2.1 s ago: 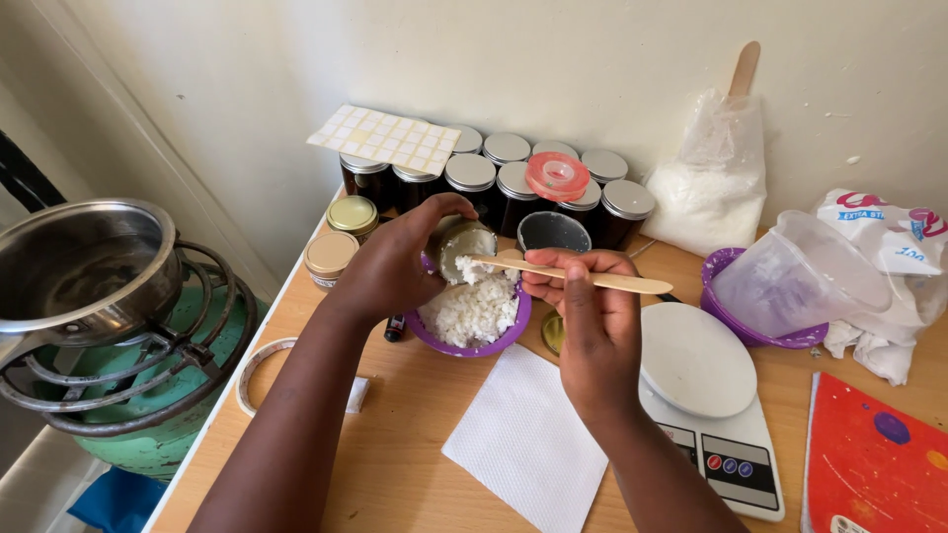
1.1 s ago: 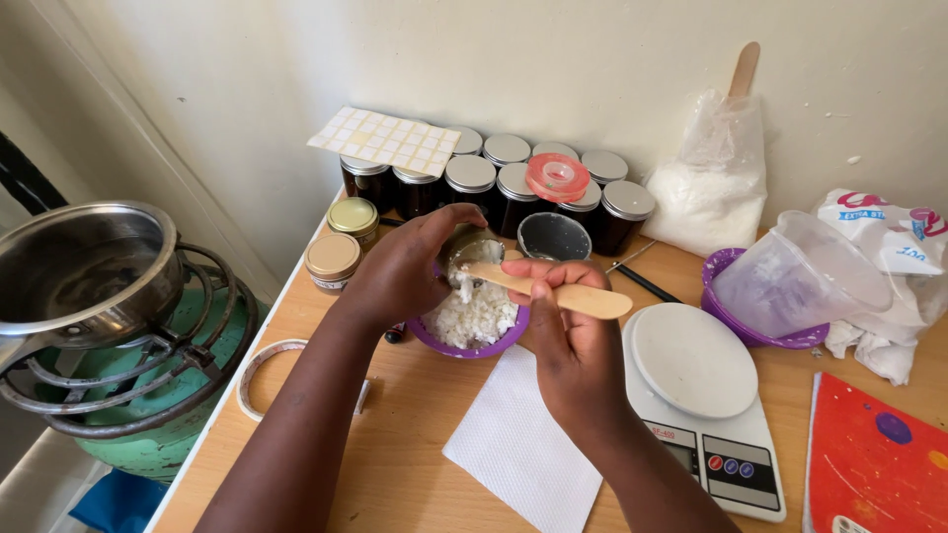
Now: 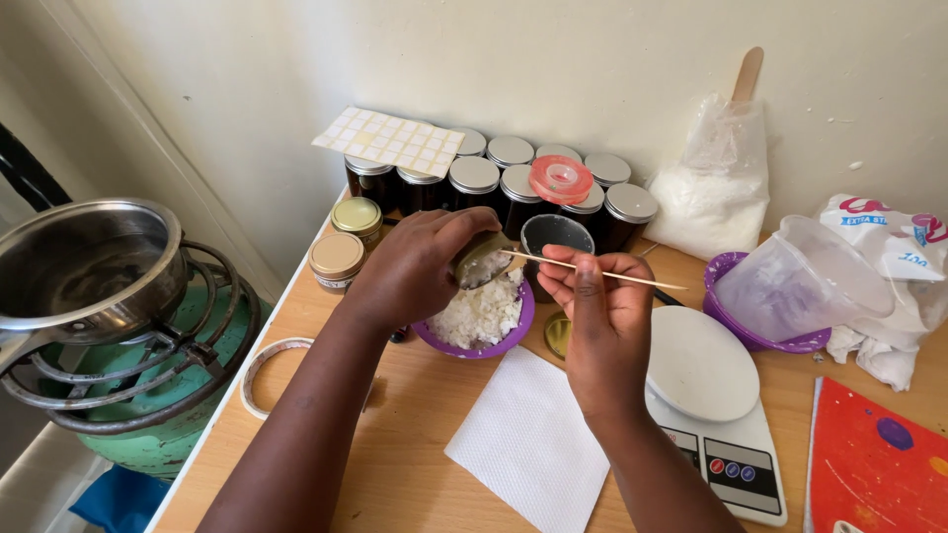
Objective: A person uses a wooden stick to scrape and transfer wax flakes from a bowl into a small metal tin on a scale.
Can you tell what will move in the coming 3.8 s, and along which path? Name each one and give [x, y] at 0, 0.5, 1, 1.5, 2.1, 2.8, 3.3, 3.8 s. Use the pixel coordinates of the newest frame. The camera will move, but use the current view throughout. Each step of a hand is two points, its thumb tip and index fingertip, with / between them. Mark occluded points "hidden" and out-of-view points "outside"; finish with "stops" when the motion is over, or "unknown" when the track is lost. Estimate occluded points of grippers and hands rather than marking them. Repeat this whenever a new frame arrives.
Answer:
small round metal tin with wax: [481, 259] [479, 251] [476, 250] [480, 248] [481, 245] [463, 209] [536, 430] [537, 421]
flat wooden stick: [590, 271] [574, 272] [590, 277] [580, 275] [591, 266] [569, 278] [567, 289] [564, 297]
left hand: [453, 268]/[500, 217] [448, 259]/[492, 216] [450, 259]/[488, 213] [454, 257]/[489, 212] [454, 255]/[488, 214] [478, 259]/[423, 166] [534, 489]/[523, 383] [446, 405]/[473, 365]
right hand: [591, 263]/[591, 261] [583, 265]/[585, 264] [579, 268]/[587, 268] [604, 261]/[582, 264] [605, 249]/[599, 252] [562, 273]/[569, 272] [564, 286]/[562, 286] [563, 296]/[566, 290]

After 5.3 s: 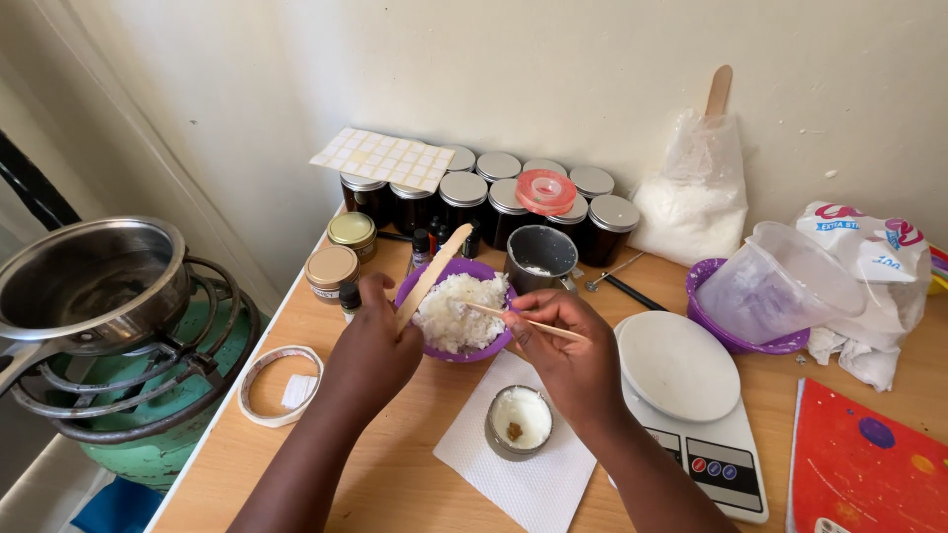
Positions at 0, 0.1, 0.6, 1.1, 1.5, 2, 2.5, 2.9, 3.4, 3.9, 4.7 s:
flat wooden stick: [526, 321] [530, 323] [539, 315] [536, 316] [532, 316] [565, 297] [510, 323] [518, 321] [559, 310] [529, 319] [567, 316]
flat wooden stick: [427, 284] [427, 291] [452, 320] [453, 321] [447, 323] [435, 318] [428, 310] [452, 320] [420, 296] [467, 316] [428, 304]
left hand: [410, 333]/[391, 288] [419, 337]/[396, 296] [453, 343]/[423, 317] [446, 362]/[432, 309] [435, 361]/[427, 306] [418, 350]/[421, 307] [421, 341]/[412, 297] [428, 367]/[437, 308] [407, 341]/[400, 288] [443, 368]/[446, 308] [422, 336]/[414, 296]
right hand: [507, 324]/[525, 323] [518, 315]/[522, 318] [535, 310]/[522, 296] [537, 309]/[522, 297] [532, 311]/[515, 298] [571, 294]/[551, 280] [507, 341]/[493, 329] [510, 327]/[500, 321] [553, 313]/[542, 311] [522, 324]/[507, 321] [563, 319]/[550, 319]

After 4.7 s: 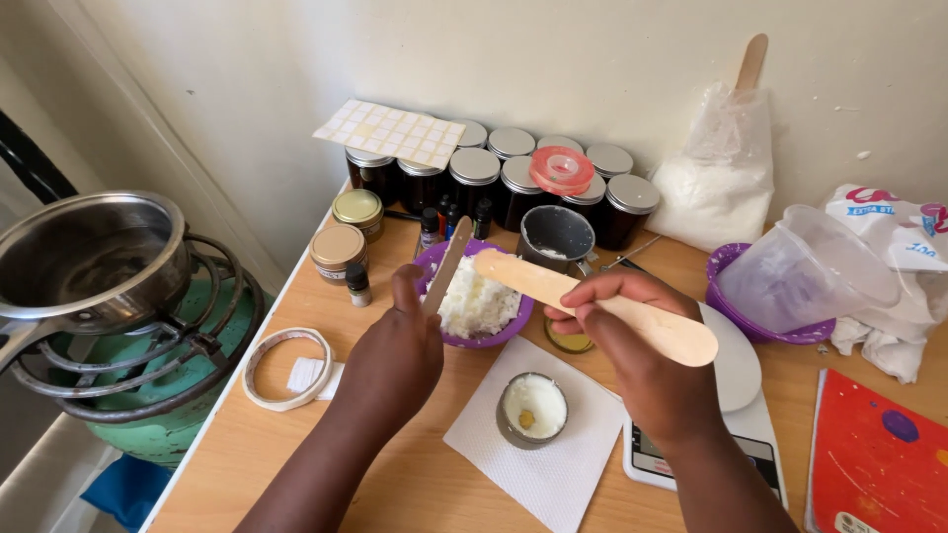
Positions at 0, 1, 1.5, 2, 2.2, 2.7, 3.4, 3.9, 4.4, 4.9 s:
flat wooden stick: [590, 303] [575, 292] [591, 279] [547, 305] [556, 299] [588, 283] [535, 312] [598, 273] [559, 287] [565, 283]
flat wooden stick: [438, 287] [442, 310] [439, 318] [452, 320] [462, 331] [439, 314] [461, 320] [441, 313] [453, 331] [461, 342]
left hand: [432, 321]/[423, 279] [451, 331]/[441, 296] [446, 336]/[444, 302] [459, 335]/[460, 304] [467, 345]/[467, 329] [442, 329]/[446, 319] [469, 333]/[467, 332] [446, 335]/[465, 317] [460, 350]/[478, 334] [462, 356]/[464, 357]
right hand: [585, 307]/[571, 307] [616, 259]/[561, 281] [648, 252]/[593, 272] [607, 280]/[554, 301] [613, 281]/[558, 295] [639, 267]/[591, 276] [585, 295]/[542, 305] [652, 258]/[607, 270] [590, 278]/[570, 282] [595, 277]/[579, 280]

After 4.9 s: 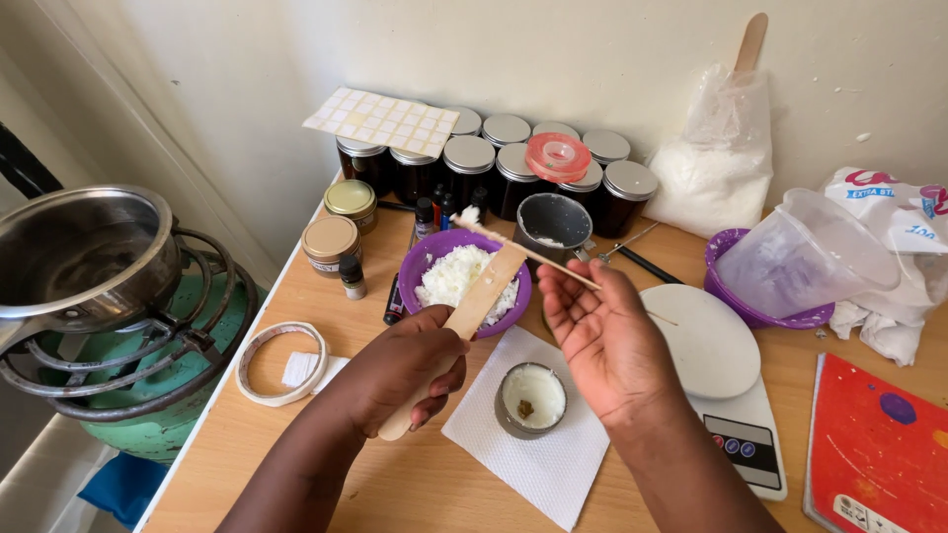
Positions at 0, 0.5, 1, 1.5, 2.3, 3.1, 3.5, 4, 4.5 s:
flat wooden stick: [563, 269] [572, 271] [549, 283] [583, 268] [556, 282] [600, 270] [600, 267] [599, 269] [622, 297]
flat wooden stick: [458, 332] [429, 306] [441, 314] [453, 327] [467, 321] [423, 310] [400, 284] [404, 276] [417, 270]
left hand: [459, 345]/[461, 347] [440, 318]/[455, 305] [449, 332]/[464, 316] [452, 352]/[477, 339] [459, 333]/[446, 336] [423, 290]/[442, 305] [390, 304]/[410, 288] [410, 296]/[405, 268] [402, 272]/[384, 256]
right hand: [593, 263]/[577, 267] [599, 261]/[577, 264] [578, 270]/[557, 277] [609, 258]/[590, 263] [574, 272]/[555, 279] [629, 256]/[599, 270] [628, 253]/[598, 268] [629, 253]/[599, 267] [652, 267]/[622, 294]

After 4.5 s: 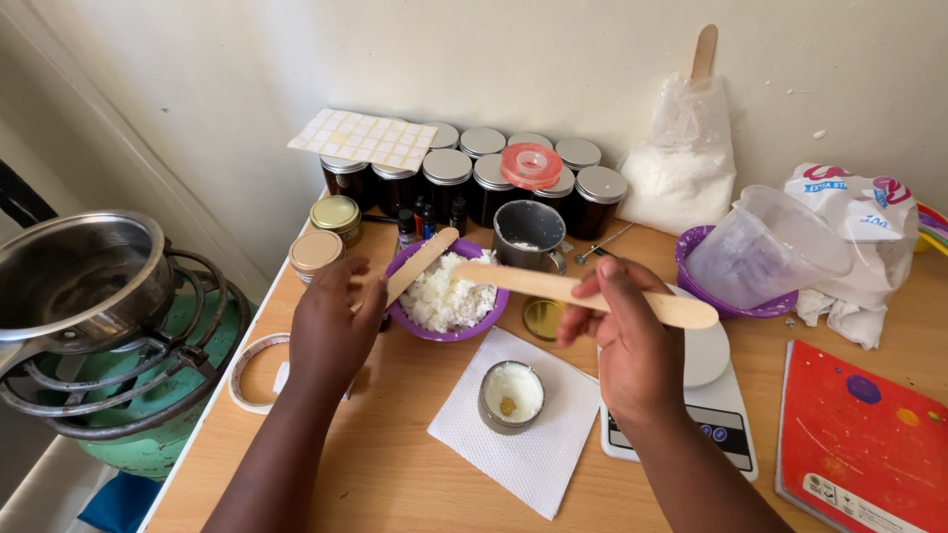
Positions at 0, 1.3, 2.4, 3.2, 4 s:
flat wooden stick: [584, 293] [587, 362] [568, 332] [551, 345] [564, 325]
left hand: [382, 280]/[366, 267] [512, 463]/[518, 345] [521, 444]/[522, 365] stops
right hand: [609, 264]/[584, 291] [586, 366]/[575, 344] [569, 328]/[560, 307] [553, 341]/[544, 329] [568, 307]/[558, 305]

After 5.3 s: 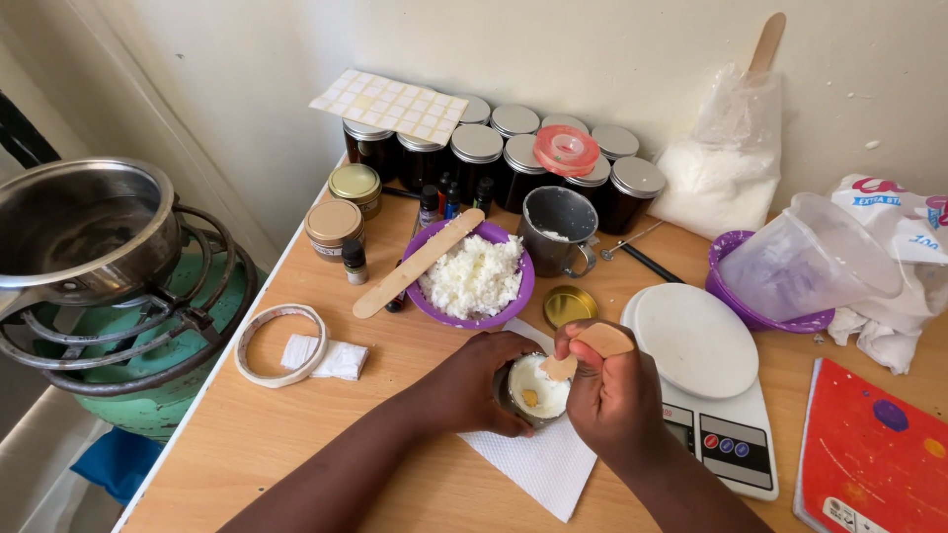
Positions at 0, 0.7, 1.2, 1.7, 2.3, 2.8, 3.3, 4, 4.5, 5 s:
flat wooden stick: [581, 354] [600, 330] [604, 326] [617, 341] [581, 352] [602, 330] [604, 325] [606, 346] [579, 347] [603, 322]
right hand: [585, 347]/[578, 338] [607, 309]/[592, 310] [614, 311]/[603, 305] [615, 338]/[611, 327] [584, 348]/[577, 343] [606, 317]/[595, 313] [614, 309]/[601, 304] [603, 349]/[592, 331] [578, 345]/[571, 339] [615, 299]/[603, 302]

